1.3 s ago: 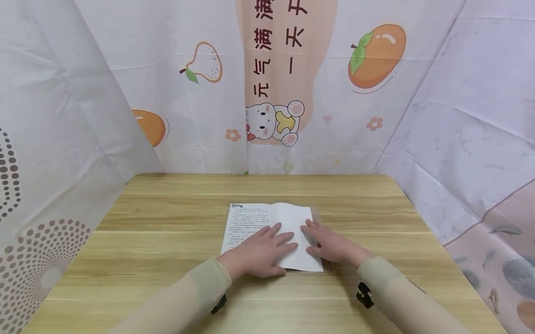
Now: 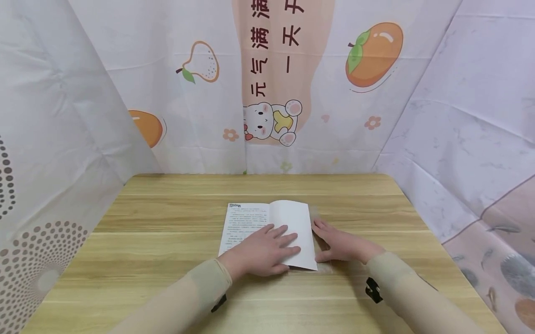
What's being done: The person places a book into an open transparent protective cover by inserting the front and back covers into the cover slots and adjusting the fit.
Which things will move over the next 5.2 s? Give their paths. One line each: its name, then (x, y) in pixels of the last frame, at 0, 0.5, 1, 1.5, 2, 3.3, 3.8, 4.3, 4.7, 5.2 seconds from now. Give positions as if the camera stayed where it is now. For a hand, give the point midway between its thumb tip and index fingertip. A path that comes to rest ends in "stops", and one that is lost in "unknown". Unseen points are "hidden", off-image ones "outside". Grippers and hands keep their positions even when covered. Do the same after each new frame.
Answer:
red paperback book: (268, 236) (268, 233) (266, 232) (264, 232) (260, 231) (255, 232) stops
transparent plastic book cover: (317, 239) (315, 247) (311, 242) (309, 240) hidden hidden (301, 240) hidden hidden hidden
left hand: (300, 261) (299, 255) (297, 252) (296, 253) (293, 249) (280, 249) (280, 256) stops

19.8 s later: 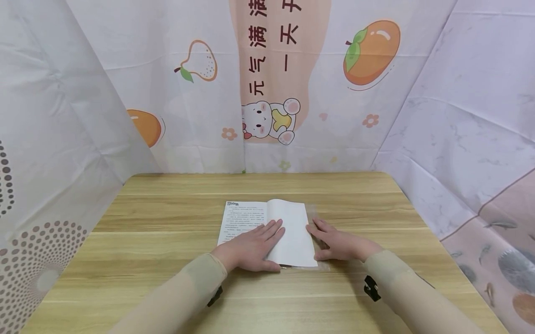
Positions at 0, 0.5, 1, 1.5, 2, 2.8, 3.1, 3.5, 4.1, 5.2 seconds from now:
transparent plastic book cover: (315, 240) (316, 241) (316, 241) hidden hidden (317, 240) (317, 240) (317, 240) (318, 236) (319, 225)

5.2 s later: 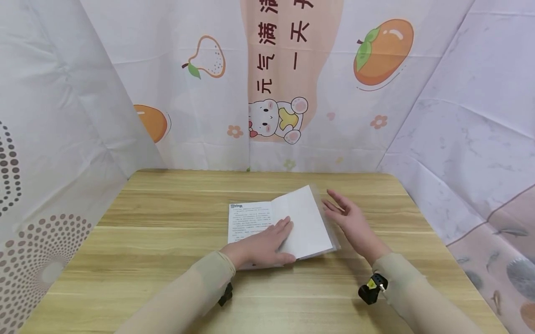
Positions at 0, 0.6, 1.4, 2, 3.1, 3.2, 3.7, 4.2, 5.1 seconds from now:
red paperback book: (278, 231) (278, 230) (270, 231) (258, 233) (257, 234) (257, 234) (258, 232) stops
transparent plastic book cover: (327, 228) (327, 228) (303, 213) (280, 232) (272, 232) (270, 232) (266, 231) stops
left hand: (298, 240) (297, 233) (297, 217) (287, 202) (272, 204) (271, 205) (267, 214) (265, 221) (256, 225)
right hand: (331, 201) (329, 197) (309, 201) (289, 217) (280, 242) (280, 245) (280, 253) (282, 253) (287, 252)

